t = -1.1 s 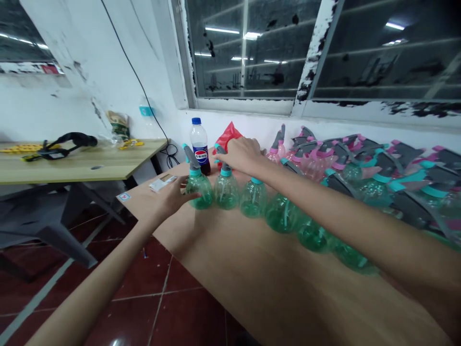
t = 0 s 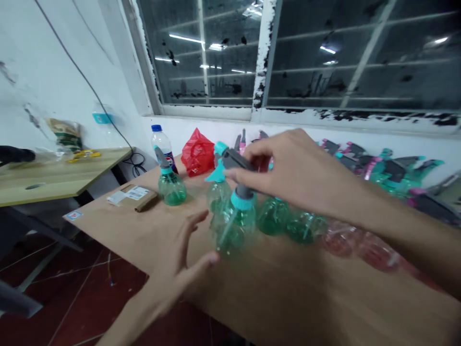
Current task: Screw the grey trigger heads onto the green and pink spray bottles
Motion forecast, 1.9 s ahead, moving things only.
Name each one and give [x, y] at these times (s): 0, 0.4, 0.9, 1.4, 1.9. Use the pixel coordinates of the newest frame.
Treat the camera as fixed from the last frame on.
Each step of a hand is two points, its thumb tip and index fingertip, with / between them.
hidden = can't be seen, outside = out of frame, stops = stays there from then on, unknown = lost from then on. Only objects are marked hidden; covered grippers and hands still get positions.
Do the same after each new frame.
green spray bottle with grey trigger head: [236, 219] [321, 287] [376, 310] [388, 295] [388, 287]
left hand: [213, 252]/[208, 214] [342, 336]/[305, 256] outside/[371, 277] outside/[346, 269] [343, 326]/[335, 266]
right hand: [234, 172]/[258, 189] [340, 245]/[394, 278] [420, 332]/[364, 240] [386, 270]/[361, 238] [398, 266]/[377, 246]

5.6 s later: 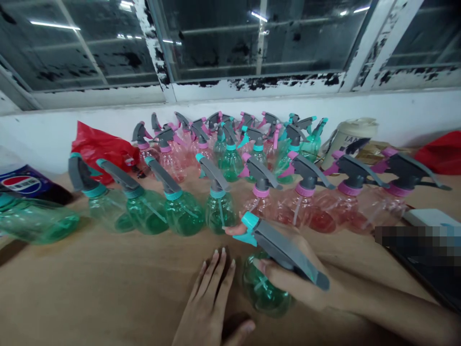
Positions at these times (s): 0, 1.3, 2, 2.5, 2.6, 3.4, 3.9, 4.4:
green spray bottle with grey trigger head: [268, 276] [274, 295] [273, 289] [274, 290] [274, 290] [276, 289] [278, 285] [271, 292]
right hand: [263, 265]/[239, 254] [259, 256]/[241, 250] [260, 261]/[253, 263] [259, 257]/[257, 253] [261, 257]/[259, 255] [257, 259]/[246, 253] [252, 254]/[245, 241] [251, 254]/[250, 249]

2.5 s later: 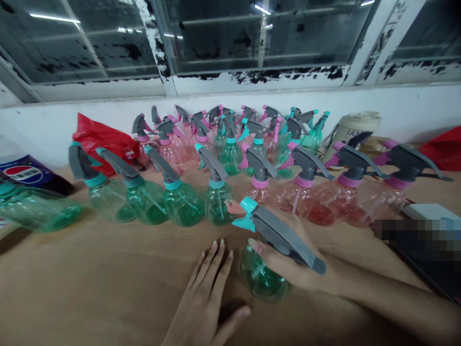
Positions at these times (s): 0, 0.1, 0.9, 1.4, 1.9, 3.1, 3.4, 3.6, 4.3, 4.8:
green spray bottle with grey trigger head: [265, 262] [265, 263] [265, 261] [266, 258] [265, 260] outside [33, 293] [47, 261] [67, 220] [73, 209]
green spray bottle with grey trigger head: [109, 197] [109, 197] [109, 197] [109, 197] [109, 197] [109, 197] [109, 197] [109, 197] [103, 206] [77, 198]
left hand: [239, 301]/[233, 255] [240, 301]/[234, 254] [239, 301]/[233, 255] [239, 301]/[232, 256] [242, 303]/[234, 254] [121, 343]/[90, 299] [62, 315]/[33, 287] [62, 277]/[38, 256] [67, 225]/[61, 215] [87, 222]/[60, 205]
right hand: [255, 244]/[253, 239] [257, 244]/[255, 241] [253, 245]/[242, 239] [248, 241]/[241, 228] [247, 241]/[246, 236] outside/[8, 287] [1, 292]/[45, 239] [25, 191]/[56, 183] [76, 166]/[76, 154] [47, 145]/[39, 128]

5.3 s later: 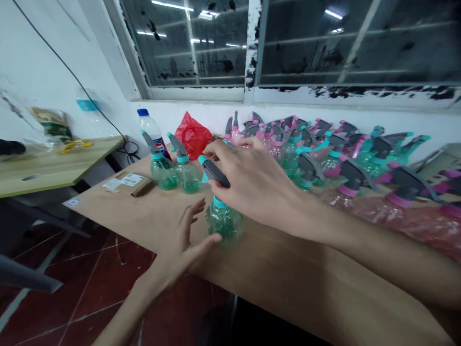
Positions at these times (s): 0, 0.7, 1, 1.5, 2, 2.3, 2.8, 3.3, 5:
green spray bottle with grey trigger head: [223, 215] [316, 251] [329, 257] [341, 257] [345, 261] [344, 258] [346, 258] [345, 250] [346, 251]
left hand: [216, 231]/[208, 201] [336, 281]/[311, 230] [355, 297]/[322, 236] [336, 302]/[315, 234] [332, 300]/[313, 234] [338, 301]/[322, 236] [323, 294]/[317, 237] [320, 292]/[308, 242] [318, 287]/[313, 240]
right hand: [221, 174]/[209, 157] [363, 280]/[339, 193] [343, 243]/[330, 213] [347, 236]/[333, 215] [350, 231]/[350, 235] [348, 237]/[337, 222] [351, 235]/[335, 216] [345, 227]/[336, 211] [346, 231]/[329, 204]

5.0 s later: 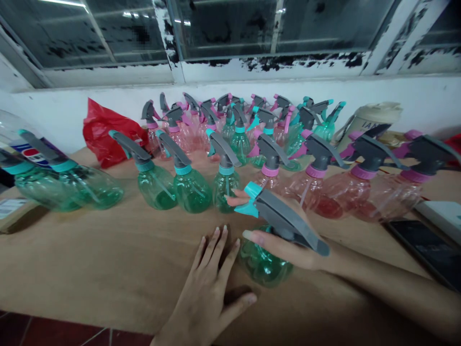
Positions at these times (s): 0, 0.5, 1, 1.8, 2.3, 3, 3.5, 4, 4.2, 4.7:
right hand: [245, 237]/[231, 204] [247, 233]/[236, 217] [247, 236]/[237, 220] [245, 237]/[233, 210] [249, 235]/[232, 213] [246, 233]/[238, 218] [246, 233]/[233, 210] [246, 234]/[231, 211] [245, 232]/[234, 216] [247, 234]/[231, 217]

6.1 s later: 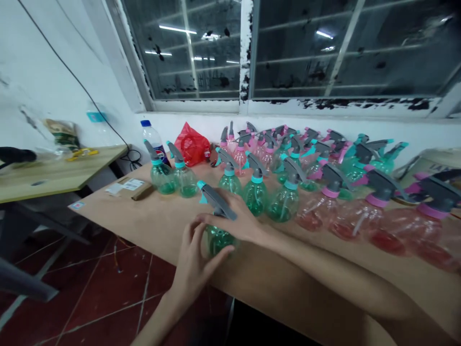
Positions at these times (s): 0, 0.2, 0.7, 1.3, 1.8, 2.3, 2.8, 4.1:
green spray bottle with grey trigger head: [220, 234] [203, 215] [200, 188] [203, 182] [207, 179] stops
green spray bottle with grey trigger head: [230, 185] [230, 185] [230, 185] [227, 189] [240, 222] [307, 246] [339, 252] [339, 247]
left hand: [229, 244]/[214, 221] [209, 222]/[197, 201] [196, 188]/[192, 180] [206, 188]/[197, 173] [244, 243]/[232, 208] [317, 270]/[303, 229] [327, 277]/[322, 237] [201, 190]/[200, 189]
right hand: [198, 218]/[201, 202] [200, 205]/[201, 186] [216, 153]/[229, 152] [217, 161]/[227, 163] [226, 189]/[237, 194] [337, 263]/[318, 195] [337, 223]/[327, 215] [332, 220]/[317, 206]

